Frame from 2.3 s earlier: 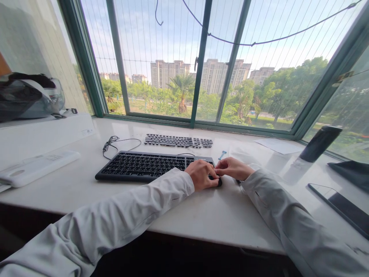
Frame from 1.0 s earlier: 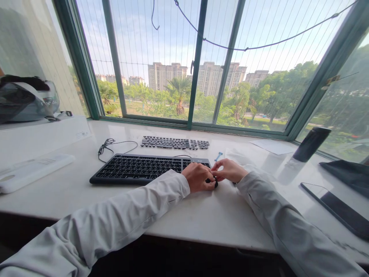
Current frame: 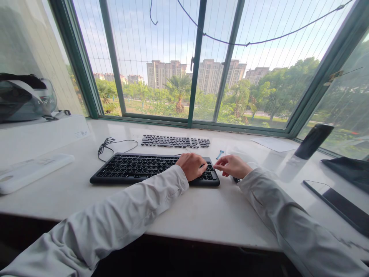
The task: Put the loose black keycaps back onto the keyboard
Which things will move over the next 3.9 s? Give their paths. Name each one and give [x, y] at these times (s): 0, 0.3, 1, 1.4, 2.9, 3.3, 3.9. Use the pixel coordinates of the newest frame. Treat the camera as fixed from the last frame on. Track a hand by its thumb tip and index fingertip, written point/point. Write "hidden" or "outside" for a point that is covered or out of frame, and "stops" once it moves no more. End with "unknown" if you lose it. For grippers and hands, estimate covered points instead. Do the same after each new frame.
long black keycap: hidden hidden hidden hidden [216, 140] [219, 152] [213, 160]
left hand: [208, 166]/[204, 167] [207, 164]/[202, 167] [206, 163]/[199, 166] [204, 163]/[198, 165] [201, 160]/[196, 163] [202, 161]/[197, 163] [209, 165]/[209, 159]
right hand: [212, 166]/[216, 169] [210, 170]/[215, 167] [221, 162]/[227, 162] [234, 165]/[237, 163] [214, 138]/[218, 143] [220, 152]/[218, 150] [215, 160]/[211, 159]

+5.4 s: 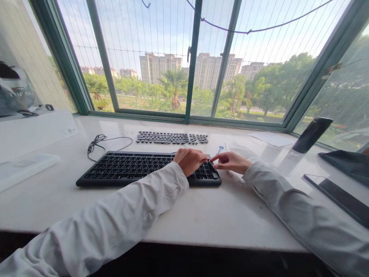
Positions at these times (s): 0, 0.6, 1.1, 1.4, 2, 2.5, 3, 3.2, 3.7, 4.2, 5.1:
left hand: [208, 160]/[208, 160] [207, 161]/[209, 162] [205, 167]/[211, 166] [207, 166]/[212, 167] [210, 167]/[211, 171] [209, 167]/[209, 171] [208, 168]/[208, 172] [209, 168]/[208, 172] [208, 170]/[208, 173] [202, 162]/[205, 162] [199, 162]/[199, 162]
right hand: [215, 168]/[211, 163] [213, 169]/[211, 164] [214, 167]/[211, 164] [213, 167]/[211, 165] [212, 167]/[211, 167] [212, 166]/[212, 169] [212, 167]/[211, 168] [212, 166]/[212, 169] [213, 167]/[213, 170] [212, 163]/[213, 164] [222, 149]/[224, 150]

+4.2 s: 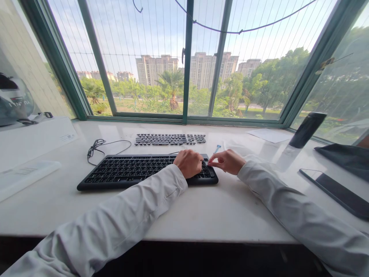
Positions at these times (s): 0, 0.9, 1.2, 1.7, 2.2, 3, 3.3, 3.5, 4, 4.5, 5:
small black keycap: hidden hidden hidden [206, 136] [209, 134] [206, 158] stops
left hand: [199, 161]/[203, 161] [197, 161]/[196, 162] [196, 161]/[196, 162] [196, 162]/[196, 161] [196, 161]/[195, 161] [194, 158]/[192, 159] [195, 158]/[194, 159] [195, 158]/[194, 160] [196, 159]/[194, 160] [197, 159]/[197, 160] [199, 162]/[208, 160]
right hand: [209, 162]/[211, 163] [219, 148]/[221, 148] [211, 138]/[213, 138] [206, 136]/[206, 135] [208, 135]/[210, 134] [208, 161]/[206, 158] stops

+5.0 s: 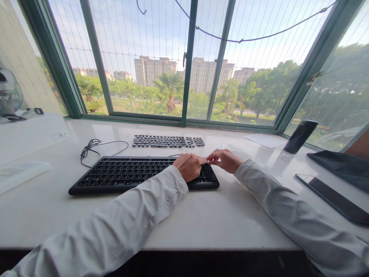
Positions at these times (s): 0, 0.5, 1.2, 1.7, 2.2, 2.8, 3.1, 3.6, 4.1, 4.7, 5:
left hand: [200, 165]/[208, 164] [200, 166]/[205, 166] [200, 166]/[206, 166] [200, 166]/[205, 164] [200, 166]/[205, 163] [200, 166]/[205, 163] [200, 167]/[208, 163] [203, 165]/[206, 166] [204, 166]/[203, 169] [206, 166]/[202, 170] [201, 164]/[201, 167]
right hand: [209, 163]/[207, 162] [209, 162]/[206, 161] [209, 163]/[207, 163] [209, 162]/[207, 162] [209, 163]/[207, 162] [209, 163]/[207, 162] [209, 163]/[208, 163] [210, 164]/[208, 165] [211, 166]/[211, 169] [210, 166]/[211, 172] [213, 162]/[206, 162]

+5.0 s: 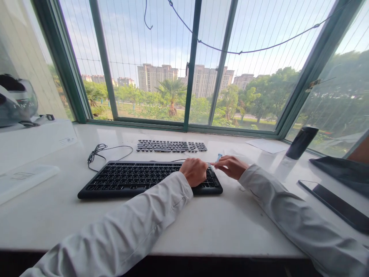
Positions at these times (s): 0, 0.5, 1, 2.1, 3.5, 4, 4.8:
small black keycap: hidden hidden hidden [213, 161] [213, 178] [212, 183] [213, 183]
left hand: [204, 169]/[204, 172] [198, 168]/[198, 169] [195, 167]/[195, 166] [209, 166]/[208, 159] [212, 180]/[211, 179] [210, 184]/[212, 185] [211, 185]/[206, 186]
right hand: [216, 167]/[209, 167] [218, 166]/[212, 167] [209, 149]/[212, 152] [212, 159]/[212, 162] [217, 180]/[213, 178] [216, 185]/[213, 183] [215, 186]/[214, 184]

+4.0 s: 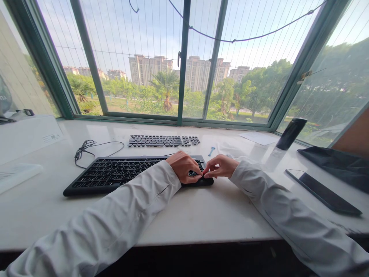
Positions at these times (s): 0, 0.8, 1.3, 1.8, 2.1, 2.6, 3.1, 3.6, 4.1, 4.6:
left hand: [200, 176]/[203, 177] [201, 177]/[196, 178] [202, 177]/[195, 179] [201, 178]/[195, 179] [199, 178]/[196, 180] [199, 177]/[193, 180] [199, 177]/[192, 179] [199, 177]/[193, 178] [199, 176]/[193, 178] [196, 165]/[190, 168]
right hand: [207, 177]/[204, 175] [205, 178]/[205, 176] [205, 177]/[205, 178] [205, 178]/[205, 177] [205, 173]/[205, 173] [204, 175]/[204, 174] [203, 175]/[203, 174] [203, 175]/[204, 173] [204, 174]/[204, 172] [208, 158]/[210, 158]

